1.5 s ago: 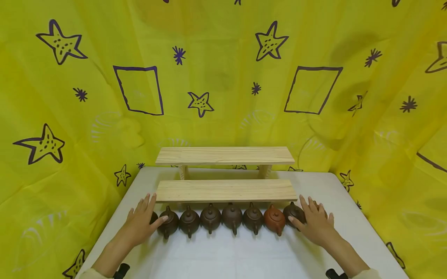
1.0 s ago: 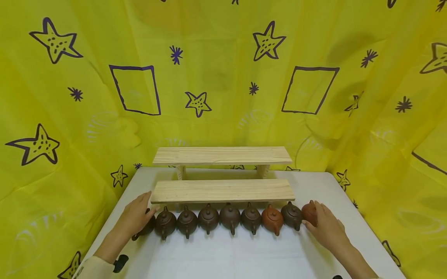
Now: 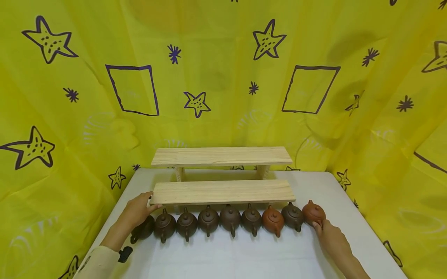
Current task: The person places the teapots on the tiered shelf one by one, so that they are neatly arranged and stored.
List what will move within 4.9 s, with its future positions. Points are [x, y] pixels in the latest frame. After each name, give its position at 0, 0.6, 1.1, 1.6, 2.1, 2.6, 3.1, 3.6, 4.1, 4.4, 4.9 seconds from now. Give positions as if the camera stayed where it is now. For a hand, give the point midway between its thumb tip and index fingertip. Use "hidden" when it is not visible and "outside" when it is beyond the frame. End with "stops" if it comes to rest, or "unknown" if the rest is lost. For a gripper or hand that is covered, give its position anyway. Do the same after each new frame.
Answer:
reddish-brown clay teapot: [314, 213] [314, 212] [314, 209] [315, 186] [305, 161] [288, 153] [280, 151] stops
right hand: [322, 227] [324, 226] [326, 223] [326, 201] [316, 175] [298, 164] [290, 161] [286, 159] [293, 170] [301, 194] [301, 225]

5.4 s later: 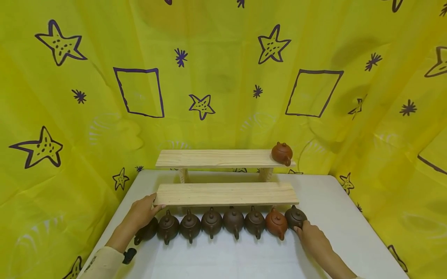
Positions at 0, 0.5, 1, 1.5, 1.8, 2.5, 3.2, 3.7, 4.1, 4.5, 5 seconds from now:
dark gray-brown clay teapot: [295, 219] [296, 218] [296, 218] [298, 221] [301, 221] [288, 190] [265, 161] [261, 154] stops
right hand: [304, 231] [305, 231] [304, 230] [308, 233] [312, 233] [300, 204] [275, 170] [270, 162] [269, 160] [268, 159] [270, 168]

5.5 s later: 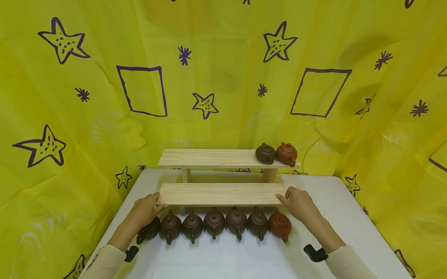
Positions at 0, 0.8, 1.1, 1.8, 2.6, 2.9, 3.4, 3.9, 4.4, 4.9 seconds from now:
orange-red clay teapot: [279, 225] [279, 225] [280, 225] [280, 226] [281, 230] [282, 227] [277, 207] [263, 178] [248, 161] [246, 155]
right hand: [285, 200] [286, 238] [288, 237] [289, 238] [292, 244] [294, 242] [288, 223] [274, 192] [258, 171] [254, 163]

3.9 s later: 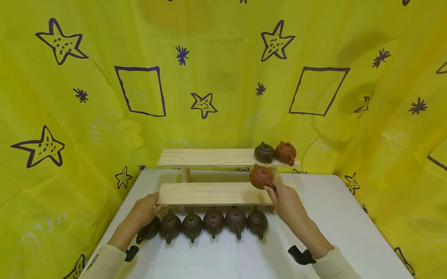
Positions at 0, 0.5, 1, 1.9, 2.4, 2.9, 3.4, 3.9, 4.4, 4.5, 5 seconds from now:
orange-red clay teapot: [261, 177] [247, 160] [245, 154] stops
right hand: [272, 191] [256, 170] [253, 162] [248, 160] [258, 174] [264, 208] [264, 236] [265, 236] [267, 236] [267, 237] [268, 240]

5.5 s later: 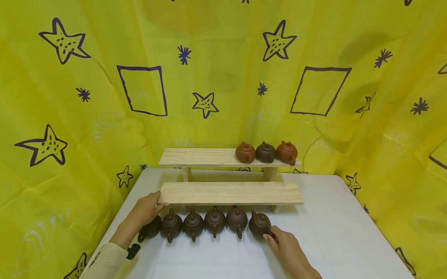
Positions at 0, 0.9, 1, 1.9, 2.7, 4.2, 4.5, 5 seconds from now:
dark brown clay teapot: [260, 226] [250, 189] [246, 184] [224, 159] [225, 153] stops
right hand: [270, 241] [260, 203] [257, 197] [233, 170] [230, 162] [239, 181] [241, 203] [244, 227]

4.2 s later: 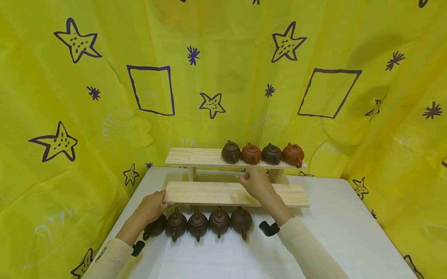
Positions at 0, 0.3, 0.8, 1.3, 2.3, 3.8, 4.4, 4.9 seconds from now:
purple-brown round clay teapot: [241, 221] [241, 221] [241, 221] [242, 223] [242, 224] [221, 176] [212, 159] [211, 155]
right hand: [245, 182] [247, 204] [249, 228] [252, 234] [251, 238] [231, 189] [221, 170] [216, 165]

